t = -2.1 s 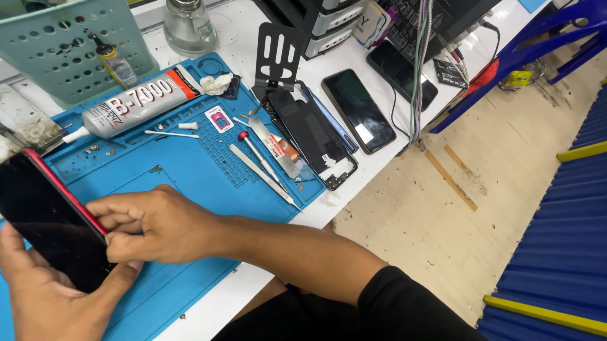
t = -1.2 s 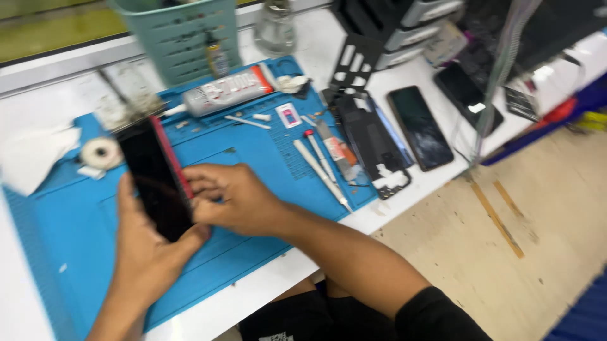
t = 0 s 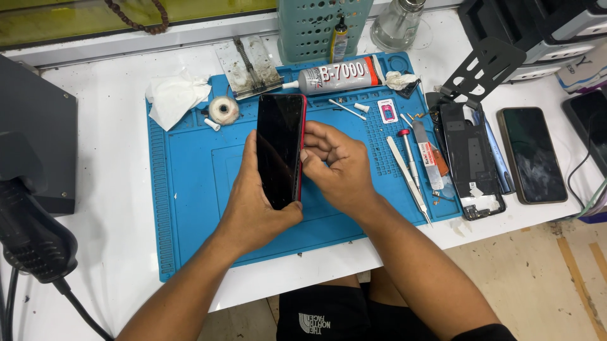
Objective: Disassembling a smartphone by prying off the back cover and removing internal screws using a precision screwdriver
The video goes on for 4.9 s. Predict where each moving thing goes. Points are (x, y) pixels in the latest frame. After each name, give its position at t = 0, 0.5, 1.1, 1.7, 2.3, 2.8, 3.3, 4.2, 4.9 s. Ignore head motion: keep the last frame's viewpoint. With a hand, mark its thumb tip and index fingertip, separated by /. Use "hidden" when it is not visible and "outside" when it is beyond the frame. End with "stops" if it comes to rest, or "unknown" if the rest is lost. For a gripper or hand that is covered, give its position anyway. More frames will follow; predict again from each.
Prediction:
smartphone body with black screen and battery: (280, 150) (285, 156) (279, 160) (281, 162) (286, 165) (290, 167) (292, 166) (296, 164) (297, 159)
red phone back cover: (303, 144) (307, 156) (297, 176) (299, 177) (307, 177) (313, 178) (314, 175) (313, 178) (318, 169)
left hand: (297, 206)/(260, 130) (299, 209)/(260, 130) (284, 217)/(257, 138) (287, 218)/(258, 139) (295, 220)/(260, 140) (302, 222)/(265, 140) (298, 222)/(264, 140) (293, 225)/(269, 135) (291, 221)/(269, 129)
right hand: (304, 153)/(296, 120) (310, 143)/(306, 114) (317, 143)/(311, 102) (315, 141)/(309, 110) (321, 139)/(315, 113) (325, 139)/(316, 117) (328, 129)/(316, 116) (340, 131)/(326, 123) (341, 123)/(327, 118)

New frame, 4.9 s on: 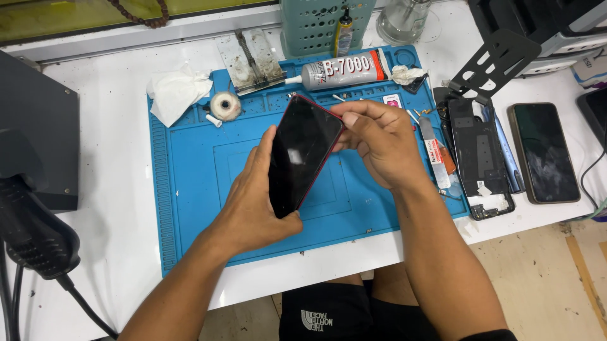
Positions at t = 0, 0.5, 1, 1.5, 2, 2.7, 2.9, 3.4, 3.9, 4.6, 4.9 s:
smartphone body with black screen and battery: (301, 153) (274, 145) (256, 149) (258, 148) (260, 147) (255, 147) (265, 152) (267, 137) (277, 150) (287, 162) (294, 170)
red phone back cover: (322, 163) (290, 147) (292, 142) (308, 132) (315, 129) (325, 118) (329, 114) (160, 161) (156, 162) (165, 170) (165, 170)
left hand: (295, 216)/(272, 123) (281, 206)/(269, 131) (265, 205)/(287, 143) (262, 193)/(281, 142) (260, 189)/(280, 148) (262, 182)/(285, 144) (269, 183)/(293, 149) (272, 164)/(290, 143) (282, 179)/(294, 147) (285, 183)/(304, 153) (278, 186)/(316, 158)
right hand: (346, 116)/(332, 111) (283, 181)/(281, 130) (304, 164)/(296, 132) (325, 147)/(308, 120) (334, 137)/(317, 109) (341, 128)/(331, 101) (343, 128)/(331, 105) (163, 180)/(153, 102) (137, 221)/(156, 191) (272, 231)/(300, 161) (284, 230)/(304, 163)

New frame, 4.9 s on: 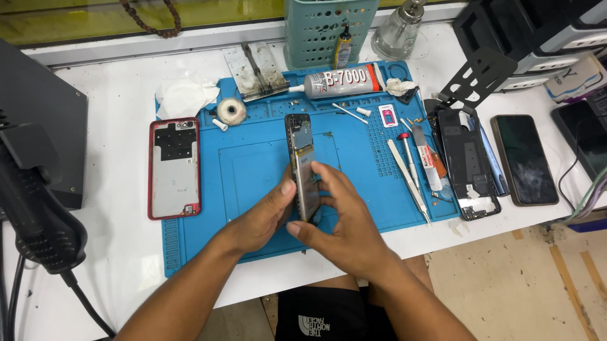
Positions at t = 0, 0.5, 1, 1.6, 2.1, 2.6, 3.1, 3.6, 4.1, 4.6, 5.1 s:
smartphone body with black screen and battery: (303, 168) (321, 195) (326, 197) (322, 191) (317, 194) (320, 193) (321, 193) (321, 193) (319, 194) stops
red-capped precision screwdriver: (412, 166) (412, 166) (412, 166) (412, 166) (412, 166) (412, 166) (412, 166) (412, 166) (412, 166) (412, 166) (410, 152)
left hand: (289, 181)/(322, 158) (313, 197)/(302, 156) (311, 229)/(307, 174) (309, 222)/(299, 171) (302, 232)/(294, 174) (305, 227)/(297, 171) (311, 222)/(301, 175) (302, 224)/(297, 176) (302, 224)/(297, 175) stops
right hand: (292, 225)/(311, 163) (360, 232)/(323, 187) (360, 221)/(326, 181) (348, 216)/(329, 171) (348, 219)/(333, 170) (347, 219)/(336, 167) (348, 217)/(336, 166) (347, 217)/(339, 165) (362, 209)/(364, 172) (412, 165)/(412, 152) (415, 159)/(421, 150)

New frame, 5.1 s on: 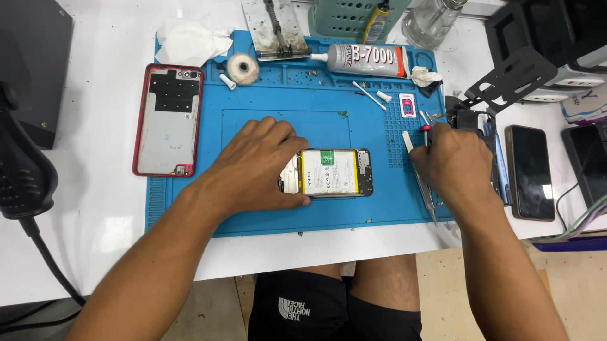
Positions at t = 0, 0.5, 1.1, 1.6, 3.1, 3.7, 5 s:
smartphone body with black screen and battery: (324, 173) (324, 172) (326, 171) (325, 172) (312, 177) (311, 176) (307, 185)
red-capped precision screwdriver: (427, 142) (446, 138) (452, 156) (438, 183) (309, 137) (316, 138) (312, 153)
left hand: (307, 201)/(302, 148) (306, 200)/(302, 148) (306, 196)/(306, 147) (306, 188)/(306, 146) (277, 128)/(269, 114) (271, 132)/(270, 109) (277, 216)/(279, 170)
right hand: (428, 151)/(435, 143) (449, 149)/(442, 140) (433, 153)/(467, 125) (446, 170)/(461, 161) (313, 150)/(339, 95) (308, 156)/(332, 109) (303, 167)/(324, 123)

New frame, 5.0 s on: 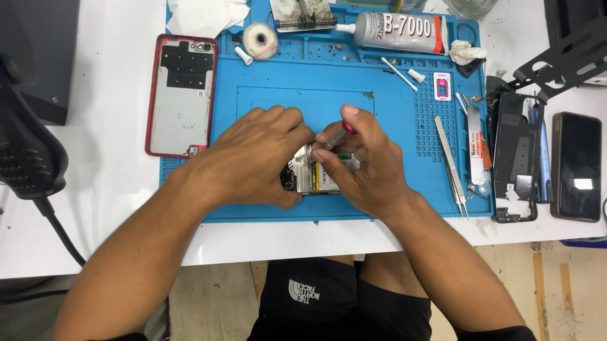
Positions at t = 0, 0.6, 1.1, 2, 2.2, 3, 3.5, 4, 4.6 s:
smartphone body with black screen and battery: (324, 171) (321, 170) (317, 170) (319, 169) (321, 168) (351, 156) (351, 158) (333, 167) (320, 169)
red-capped precision screwdriver: (334, 141) (329, 145) (328, 145) (337, 143) (330, 155) (311, 170) (305, 174) (313, 161) (337, 135)
left hand: (291, 202)/(295, 154) (300, 201)/(291, 148) (280, 131)/(261, 144) (282, 127)/(266, 143) (285, 126)/(268, 140) (292, 126)/(276, 140) (295, 132)/(279, 142) (292, 133)/(279, 141) (296, 147)/(284, 155)
right hand: (321, 152)/(347, 105) (322, 151)/(340, 110) (326, 149)/(343, 111) (345, 143)/(359, 109) (326, 157)/(343, 127) (300, 177)/(286, 169) (303, 168)/(290, 160) (314, 160)/(306, 132) (329, 142)/(358, 95)

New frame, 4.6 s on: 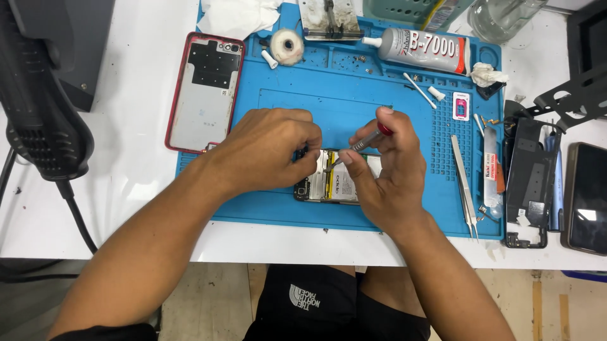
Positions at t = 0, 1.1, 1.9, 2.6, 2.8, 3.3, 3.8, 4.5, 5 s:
red-capped precision screwdriver: (359, 145) (358, 149) (358, 149) (362, 150) (367, 149) (369, 133) (364, 133) (352, 134) (355, 134)
left hand: (316, 153)/(303, 160) (313, 155)/(299, 162) (313, 159)/(308, 161) (312, 170)/(319, 165) (313, 174)/(319, 167) (307, 134)/(309, 136) (296, 115)/(303, 116) (309, 103)/(315, 103) (304, 104)/(314, 97)
right hand: (350, 151)/(384, 108) (354, 155)/(386, 114) (345, 161)/(386, 112) (351, 160)/(393, 114) (355, 160)/(400, 115) (358, 144)/(404, 100) (354, 143)/(400, 102) (343, 142)/(368, 101) (342, 141)/(377, 99)

